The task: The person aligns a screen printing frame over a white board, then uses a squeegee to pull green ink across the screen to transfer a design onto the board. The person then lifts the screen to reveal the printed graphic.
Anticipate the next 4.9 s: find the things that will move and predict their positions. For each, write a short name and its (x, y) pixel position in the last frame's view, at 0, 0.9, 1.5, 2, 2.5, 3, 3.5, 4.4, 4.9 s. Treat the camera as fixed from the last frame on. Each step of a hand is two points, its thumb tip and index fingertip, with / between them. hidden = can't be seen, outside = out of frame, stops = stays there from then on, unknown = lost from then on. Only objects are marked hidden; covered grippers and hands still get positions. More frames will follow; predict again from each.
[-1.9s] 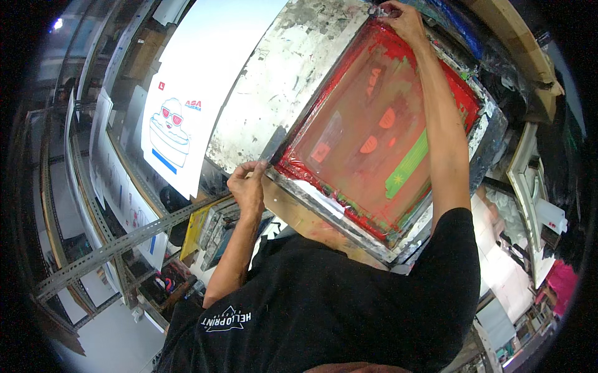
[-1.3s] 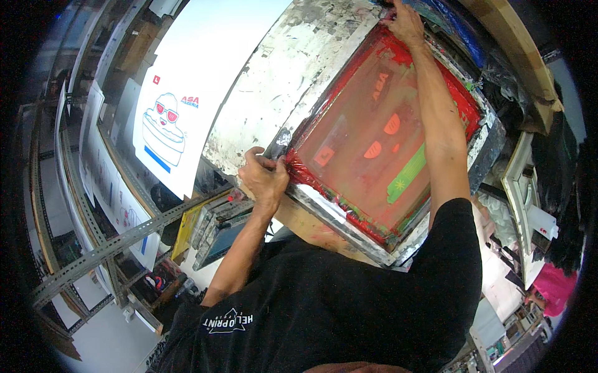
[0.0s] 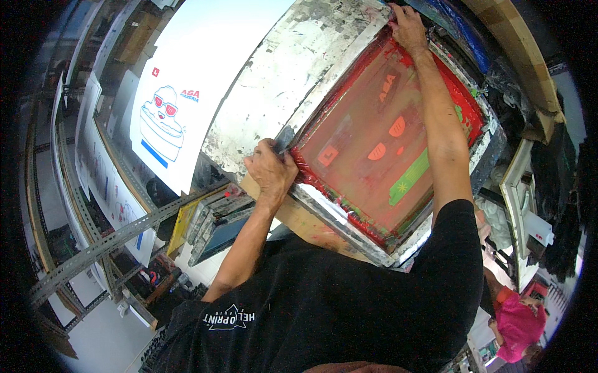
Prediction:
left hand: (284, 154)/(272, 143) (283, 155)/(272, 143) (284, 155)/(273, 139) (284, 156)/(271, 140) (286, 152)/(272, 146) (278, 145)/(273, 147) (282, 143)/(275, 146) (273, 137)/(273, 137) (258, 133)/(261, 134)
right hand: (393, 23)/(394, 6) (392, 25)/(379, 6) (354, 70)/(325, 48) (389, 17)/outside (395, 50)/(403, 28) (372, 50)/(383, 21) (329, 102)/(339, 68) (298, 142)/(302, 114) (270, 174)/(283, 141)

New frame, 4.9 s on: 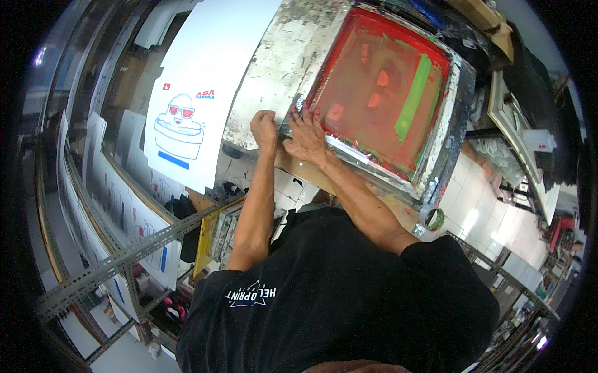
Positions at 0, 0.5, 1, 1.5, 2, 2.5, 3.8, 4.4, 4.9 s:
left hand: (271, 114)/(274, 115) (287, 128)/(274, 118) (281, 133)/(274, 117) (259, 111)/(260, 98) (244, 134)/(247, 115) (270, 153)/(275, 135) (296, 212)/(304, 202) (304, 200)/(308, 194) (329, 131)/(328, 127)
right hand: (289, 142)/(294, 114) (396, 142)/(401, 132) (429, 248)/(433, 250) (348, 190)/(357, 193) (343, 171)/(354, 170) (340, 241)/(340, 242) (326, 248)/(327, 247) (317, 226)/(321, 224) (319, 238)/(321, 236)

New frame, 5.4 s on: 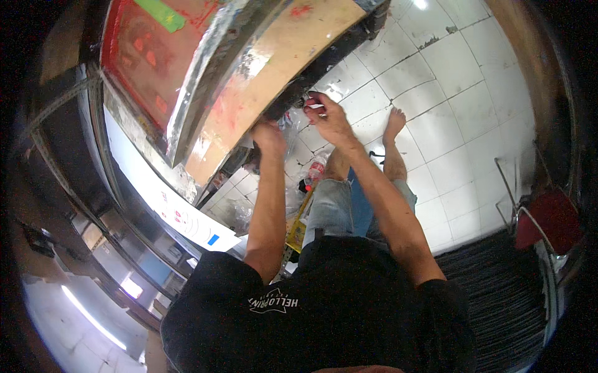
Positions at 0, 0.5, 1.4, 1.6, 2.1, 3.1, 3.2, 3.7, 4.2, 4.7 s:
dark cloth rag: hidden (289, 149) (192, 48) outside outside outside stops
left hand: (271, 109)/(266, 98) (271, 142)/(280, 135) (190, 162)/(206, 126) (157, 155)/(162, 140) (160, 152)/(163, 148) (143, 143)/(143, 142) (139, 138)/(139, 136) (102, 23)/(100, 20) outside outside
right hand: (309, 111)/(310, 101) (294, 156)/(284, 142) (201, 36)/(223, 31) outside outside (242, 22)/outside (241, 29)/outside (255, 48)/outside (258, 54)/outside (255, 55)/(268, 1)

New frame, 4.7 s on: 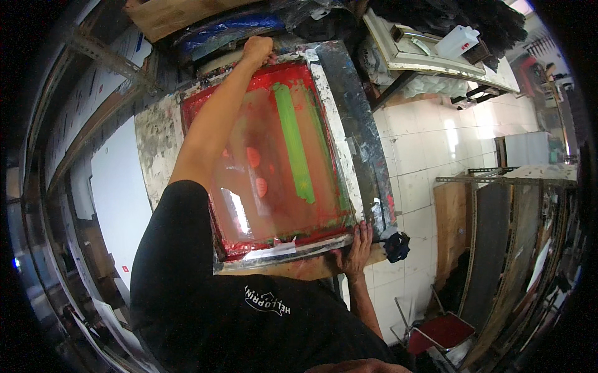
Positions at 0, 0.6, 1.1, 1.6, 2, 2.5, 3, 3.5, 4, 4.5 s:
left hand: (269, 41)/(269, 46) (270, 32)/(263, 53) (266, 38)/(256, 43) (199, 72)/(202, 68) (204, 67)/(196, 68) (196, 64)/(202, 72) (190, 59)/(191, 73) (213, 78)/(193, 71) (207, 72)/(187, 55) (279, 55)/(266, 41)

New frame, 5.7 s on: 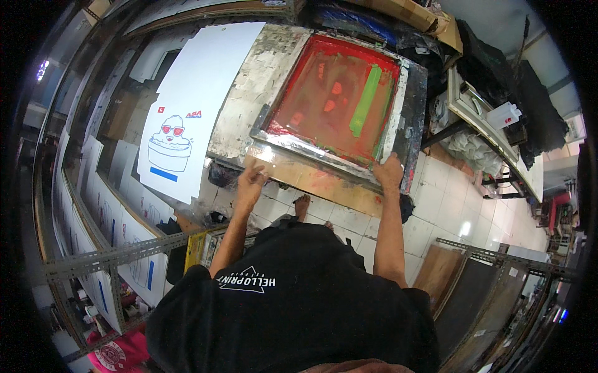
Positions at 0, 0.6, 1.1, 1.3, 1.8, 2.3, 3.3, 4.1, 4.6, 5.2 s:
red-inked screen printing frame: (336, 101) (308, 122) (286, 125) (300, 125) (344, 99) (337, 95) (338, 93) (338, 97) (339, 98) (335, 103)
left hand: (266, 174)/(254, 159) (298, 187)/(283, 179) (240, 194)/(230, 175) (241, 186)/(233, 165) (267, 124)/(261, 108) (270, 102)/(268, 99) (276, 76)/(262, 74) (287, 58)/(276, 58) (289, 57)/(277, 57) (275, 65)/(275, 58)
right hand: (374, 162)/(391, 157) (313, 191)/(324, 184) (353, 146)/(351, 142) (363, 161)/(361, 157) (375, 156)/(378, 151) (371, 153)/(361, 151) (405, 139)/(406, 139) (409, 147)/(409, 149) (408, 147)/(410, 149) (387, 67)/(395, 70)

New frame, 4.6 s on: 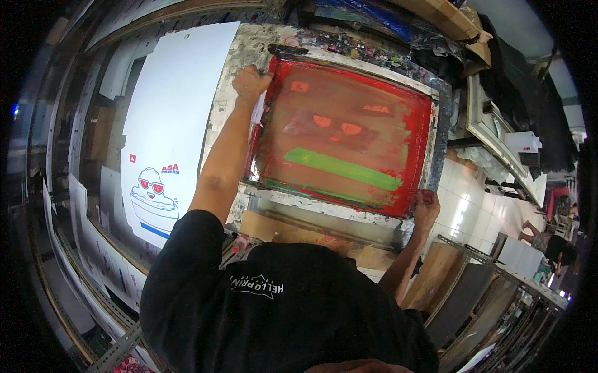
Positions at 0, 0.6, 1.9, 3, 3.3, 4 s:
left hand: (271, 75)/(256, 75) (253, 90)/(253, 78) (246, 194)/(231, 178) (245, 185)/(233, 173) stops
right hand: (419, 193)/(421, 193) (404, 89)/(413, 91) (424, 133)/(437, 135) (448, 129)/(447, 128) (372, 56)/(374, 50) (431, 95)/(441, 99)

